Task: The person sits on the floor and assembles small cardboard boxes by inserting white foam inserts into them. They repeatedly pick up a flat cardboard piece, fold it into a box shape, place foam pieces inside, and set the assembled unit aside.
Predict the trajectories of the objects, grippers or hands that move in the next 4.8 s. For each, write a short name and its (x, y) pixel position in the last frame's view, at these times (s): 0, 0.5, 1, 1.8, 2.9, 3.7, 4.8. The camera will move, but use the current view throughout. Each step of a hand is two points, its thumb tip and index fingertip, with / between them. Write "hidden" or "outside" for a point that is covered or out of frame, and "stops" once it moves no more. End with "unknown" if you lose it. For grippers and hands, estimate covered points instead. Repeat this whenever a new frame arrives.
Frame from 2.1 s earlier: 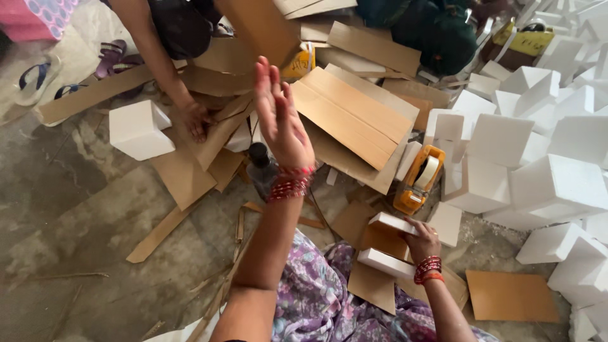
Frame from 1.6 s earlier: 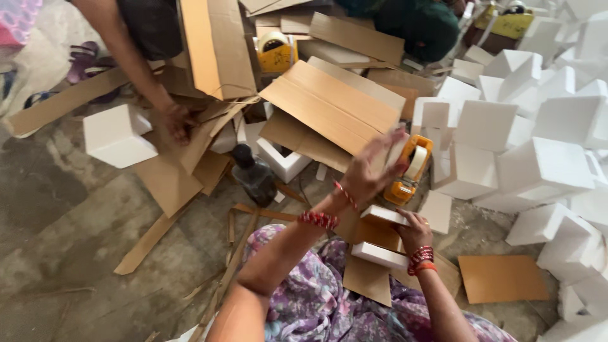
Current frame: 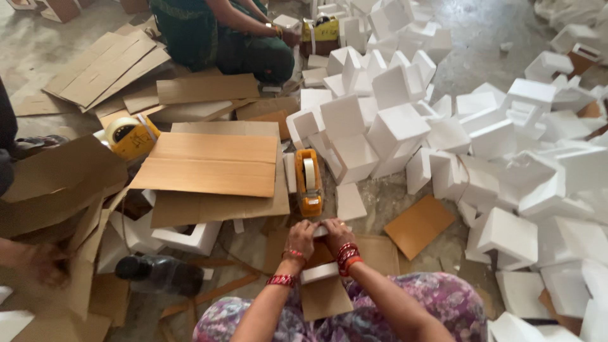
white foam insert with cardboard cover: (321, 258) (311, 252) (311, 255) (304, 258) (310, 256) (309, 263) (316, 256)
left hand: (309, 232)/(319, 223) (303, 231)/(313, 220) (302, 231)/(309, 220) (296, 232)/(304, 221) (295, 241)/(307, 225) stops
right hand: (317, 235)/(321, 222) (312, 233)/(316, 220) (310, 234)/(311, 220) (309, 234)/(307, 216) (326, 240)/(325, 239) (316, 245)/(323, 239) (309, 214)/(313, 218)

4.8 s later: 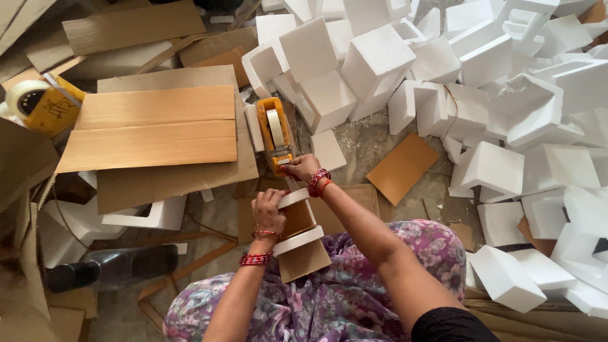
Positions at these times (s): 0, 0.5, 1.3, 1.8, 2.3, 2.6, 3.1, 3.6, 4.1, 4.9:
left hand: (278, 208)/(287, 191) (277, 208)/(285, 194) (265, 213)/(269, 196) (277, 201)/(275, 185) (284, 201)/(286, 186) (280, 202)/(285, 187) (289, 212)/(288, 193) (288, 203)/(283, 194) (290, 205)/(288, 198) (289, 210)/(280, 192)
right hand: (286, 169)/(291, 173) (296, 193)/(299, 193) (299, 200)/(302, 183) (280, 147)/(285, 146) (292, 202)/(292, 206) (292, 216)/(293, 219) (292, 213)/(287, 209) (290, 189)/(296, 189) (278, 165)/(282, 172) (291, 181)/(296, 180)

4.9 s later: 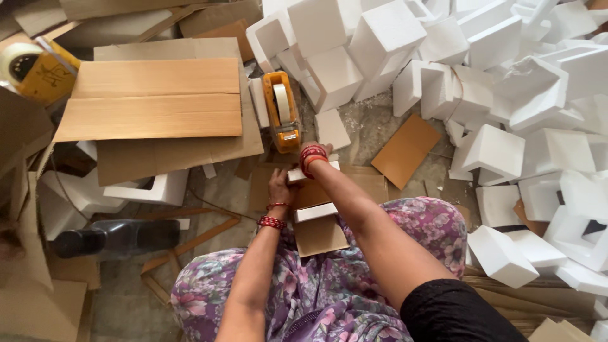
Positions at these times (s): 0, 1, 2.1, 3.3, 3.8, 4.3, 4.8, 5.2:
white foam insert with cardboard cover: (313, 197) (328, 197) (303, 194) (288, 194) stops
left hand: (299, 184)/(291, 167) (297, 193)/(294, 188) (278, 186)/(289, 163) (274, 186)/(270, 168) (277, 182)/(274, 165) (265, 176)/(275, 163) (273, 178)/(283, 160) (271, 178)/(283, 161)
right hand: (300, 157)/(305, 157) (339, 182)/(340, 162) (307, 181)/(309, 147) (298, 185)/(304, 157) (298, 178)/(302, 162) (299, 141)/(297, 126) (283, 122)/(289, 126) (308, 173)/(307, 175)

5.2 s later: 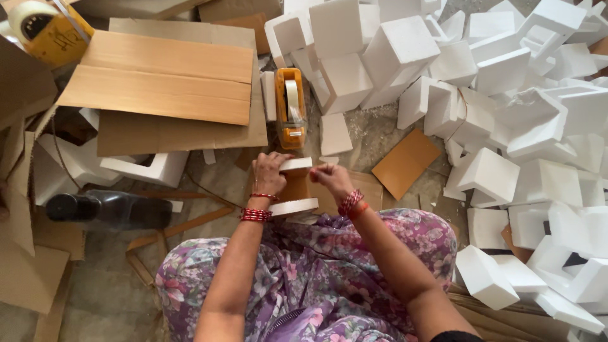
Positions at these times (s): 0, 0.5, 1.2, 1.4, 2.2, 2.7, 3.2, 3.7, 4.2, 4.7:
white foam insert with cardboard cover: (295, 187) (292, 187) (293, 187) (293, 191) (292, 200) (300, 190) (295, 194) (293, 190) (314, 184) (316, 186)
left hand: (277, 172)/(291, 157) (276, 172)/(290, 159) (275, 176)/(291, 161) (275, 177)/(289, 161) (277, 178)/(291, 165) (283, 177)/(298, 163) (276, 175)/(288, 163) (277, 177)/(286, 161) (297, 168)/(302, 149) (302, 170)/(302, 155)
right hand: (313, 172)/(312, 174) (305, 187)/(306, 184) (309, 151)/(308, 147) (298, 138)/(298, 148) (288, 164)/(291, 162) (308, 164)/(307, 159) (292, 179)/(300, 139) (294, 174)/(299, 157) (304, 121)/(309, 120) (304, 138)/(306, 145)

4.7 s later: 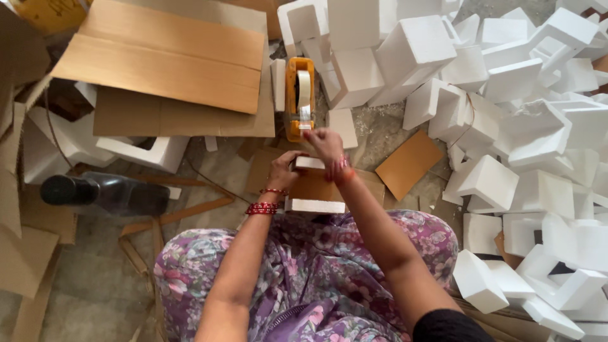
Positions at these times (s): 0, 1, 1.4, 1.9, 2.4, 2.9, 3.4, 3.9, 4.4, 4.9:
white foam insert with cardboard cover: (316, 186) (316, 186) (311, 190) (315, 191) (315, 189) (323, 198) (319, 204) (317, 184) (307, 185) (308, 181)
left hand: (303, 169)/(304, 153) (307, 176)/(307, 158) (294, 172)/(295, 160) (305, 175)/(298, 164) (300, 169)/(294, 159) (308, 178)/(306, 168) (303, 173)/(302, 166) (300, 179)/(293, 158) (292, 174)/(294, 151) (292, 165)/(292, 149)
right hand: (306, 136)/(308, 142) (304, 182)/(300, 176) (311, 164)/(315, 166) (300, 134)/(299, 142) (300, 150)/(307, 148) (313, 161)/(318, 158) (301, 187)/(302, 155) (325, 187)/(335, 158) (302, 117)/(309, 116) (311, 127)/(310, 130)

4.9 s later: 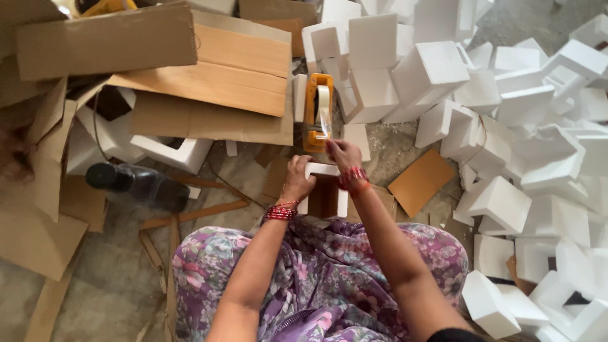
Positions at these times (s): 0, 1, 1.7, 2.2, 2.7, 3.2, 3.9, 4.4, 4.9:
white foam insert with cardboard cover: (325, 190) (323, 191) (319, 191) (320, 197) (317, 201) (317, 215) (311, 207) (303, 204) (298, 196)
left hand: (311, 174)/(312, 159) (308, 176)/(311, 161) (306, 179)/(307, 165) (306, 184)/(305, 168) (307, 189)/(306, 173) (311, 221)/(315, 209) (294, 205)/(291, 194) (287, 205)/(282, 195) (278, 197)/(271, 186)
right hand: (329, 140)/(328, 143) (319, 195)/(317, 186) (320, 184)/(317, 180) (311, 144)/(311, 151) (306, 163)/(316, 161) (320, 187)/(331, 183) (336, 179)/(335, 171) (294, 214)/(293, 200) (307, 241)/(299, 225)

